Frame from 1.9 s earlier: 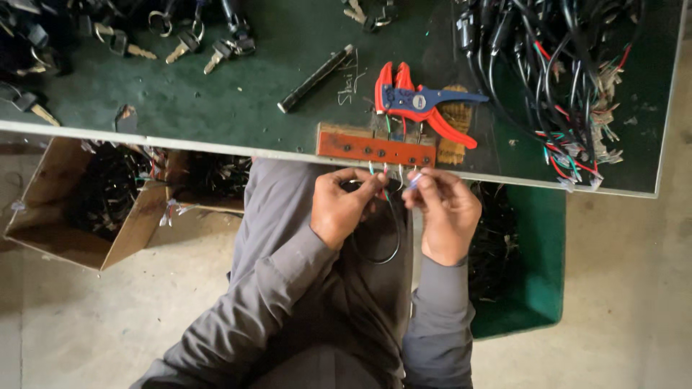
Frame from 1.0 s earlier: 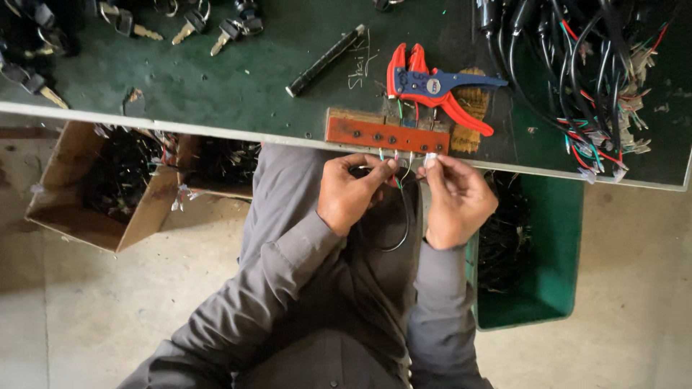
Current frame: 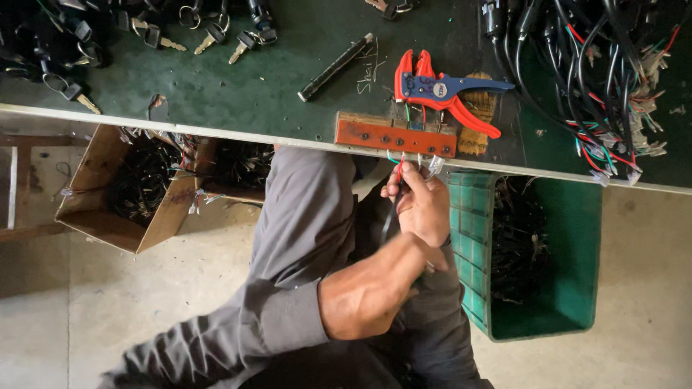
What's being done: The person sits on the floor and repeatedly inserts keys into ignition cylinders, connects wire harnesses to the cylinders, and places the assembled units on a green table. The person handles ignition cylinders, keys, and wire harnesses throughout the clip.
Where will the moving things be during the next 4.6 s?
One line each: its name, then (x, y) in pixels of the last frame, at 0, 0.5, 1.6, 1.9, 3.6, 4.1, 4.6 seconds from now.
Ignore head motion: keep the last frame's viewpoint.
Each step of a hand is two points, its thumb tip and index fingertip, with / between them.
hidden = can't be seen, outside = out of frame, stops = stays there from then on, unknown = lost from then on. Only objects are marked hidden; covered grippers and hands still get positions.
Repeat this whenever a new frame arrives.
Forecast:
black ignition cylinder with wire harness: (394, 225) (384, 236) (386, 247) (385, 229) hidden hidden hidden
black-headed keys on a ring: hidden (416, 234) (418, 258) (570, 245) hidden hidden hidden
left hand: (405, 283)/(424, 241) (392, 258)/(402, 220) (401, 275)/(411, 242) (397, 252)/(414, 224) outside (378, 244)/(381, 211) (395, 222)/(389, 211)
right hand: (407, 166)/(399, 167) (419, 241)/(415, 234) (413, 257)/(418, 247) (529, 246)/(518, 234) (485, 179)/(481, 176) (507, 222)/(483, 214) (401, 245)/(399, 220)

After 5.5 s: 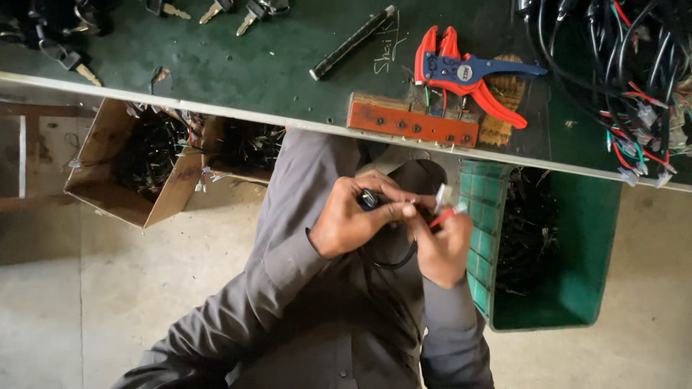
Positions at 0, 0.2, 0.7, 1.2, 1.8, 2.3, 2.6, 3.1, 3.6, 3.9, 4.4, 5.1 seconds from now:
black ignition cylinder with wire harness: (369, 200) (360, 174) (367, 166) (369, 164) (363, 161) (380, 165) (378, 165) (376, 164) (380, 165) (397, 215) (392, 234) (403, 237)
left hand: (407, 207)/(408, 196) (401, 172)/(401, 166) (400, 156)/(400, 160) (405, 155)/(403, 160) (400, 149)/(401, 151) (416, 158)/(411, 172) (415, 156)/(411, 171) (413, 156)/(406, 170) (415, 151)/(406, 155) (413, 237)/(417, 194) (397, 261)/(412, 229) (401, 270)/(416, 238)
right hand: (410, 208)/(407, 207) (422, 170)/(426, 171) (417, 156)/(422, 155) (437, 162)/(449, 157) (445, 152)/(454, 145) (434, 162)/(442, 172) (443, 155)/(447, 162) (439, 154)/(434, 163) (416, 168)/(408, 164) (413, 160)/(406, 162) (416, 252)/(423, 241) (431, 244)/(443, 242)

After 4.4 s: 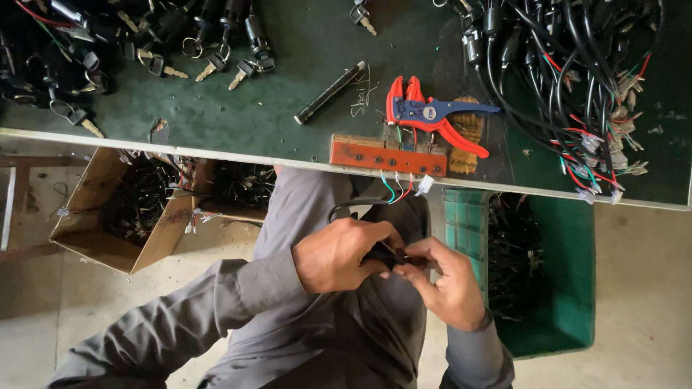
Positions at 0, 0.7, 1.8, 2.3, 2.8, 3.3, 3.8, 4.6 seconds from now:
black ignition cylinder with wire harness: (378, 254) (388, 254) (380, 240) (412, 258) (460, 156) (509, 52) stops
black ignition cylinder with wire harness: hidden hidden hidden hidden hidden hidden (325, 242) (349, 242)
black-headed keys on a ring: (411, 259) (421, 256) (437, 258) (442, 266) hidden hidden hidden hidden
left hand: (383, 276)/(395, 246) (387, 283)/(399, 253) (378, 258)/(402, 231) (409, 279)/(423, 240) (386, 103)/(383, 99) (405, 73)/(411, 41) (353, 270)/(348, 231) (378, 240)/(382, 226)
right hand: (401, 269)/(407, 259) (414, 260)/(424, 257) (438, 258)/(443, 252) (406, 260)/(400, 251) (541, 152)/(550, 133) (466, 229)/(463, 214) (453, 241)/(424, 244) (390, 259)/(392, 248)

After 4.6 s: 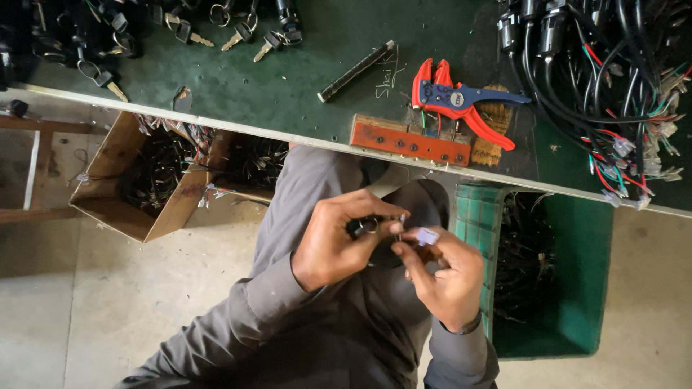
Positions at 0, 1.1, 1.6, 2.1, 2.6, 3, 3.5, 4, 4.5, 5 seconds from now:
black ignition cylinder with wire harness: (363, 227) (389, 206) (380, 181) (380, 176) (385, 186) (386, 182) (381, 178) stops
left hand: (395, 227)/(400, 213) (423, 212)/(425, 198) (409, 174)/(410, 174) (407, 167)/(406, 171) (415, 173)/(417, 183) (416, 173)/(416, 184) (410, 173)/(408, 185) (409, 171)/(408, 182) (409, 174)/(408, 184) (406, 167)/(405, 178)
right hand: (404, 247)/(406, 237) (424, 211)/(421, 204) (422, 182)/(431, 187) (423, 174)/(428, 175) (438, 171)/(442, 167) (434, 183)/(440, 186) (433, 168)/(441, 173) (449, 178)/(450, 180) (434, 176)/(429, 179) (421, 174)/(417, 170)

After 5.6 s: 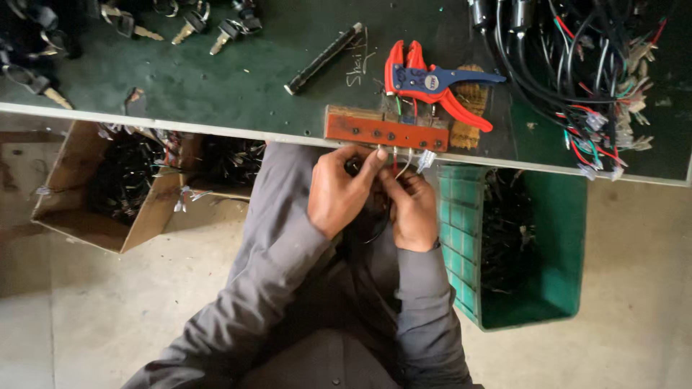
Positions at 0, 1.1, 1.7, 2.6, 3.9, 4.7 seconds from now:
black ignition cylinder with wire harness: (355, 168) (376, 249) (363, 249) (381, 243) stops
black-headed keys on a ring: hidden (401, 248) (486, 247) (415, 244) (410, 255) (399, 263)
left hand: (384, 153)/(373, 151) (389, 281)/(395, 247) (380, 272)/(391, 236) (381, 263)/(402, 226) (386, 272)/(401, 237) (380, 264)/(396, 226)
right hand: (388, 175)/(381, 173) (406, 264)/(414, 239) (509, 247)/(499, 244) (417, 235)/(415, 234) (402, 161)/(403, 164) (416, 257)/(419, 248)

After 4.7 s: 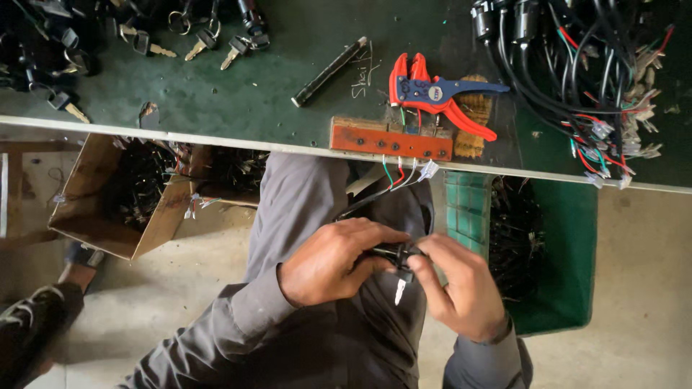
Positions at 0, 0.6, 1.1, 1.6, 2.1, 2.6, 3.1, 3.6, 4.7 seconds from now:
black ignition cylinder with wire harness: (387, 254) (371, 212) (526, 27) stops
black ignition cylinder with key ring and wires: hidden hidden hidden hidden (331, 192) (363, 220) (365, 220) (351, 198) (355, 181)
black-headed keys on a ring: (405, 270) (372, 184) hidden hidden hidden hidden hidden hidden hidden
left hand: (388, 270)/(402, 233) (373, 254)/(381, 215) unknown
right hand: (422, 264)/(424, 256) (409, 263)/(398, 260) (599, 130)/(596, 122) (455, 238)/(452, 226) (446, 226)/(425, 224) (417, 240)/(410, 237) (400, 243)/(398, 240) (396, 218)/(397, 220) (403, 181)/(406, 189)

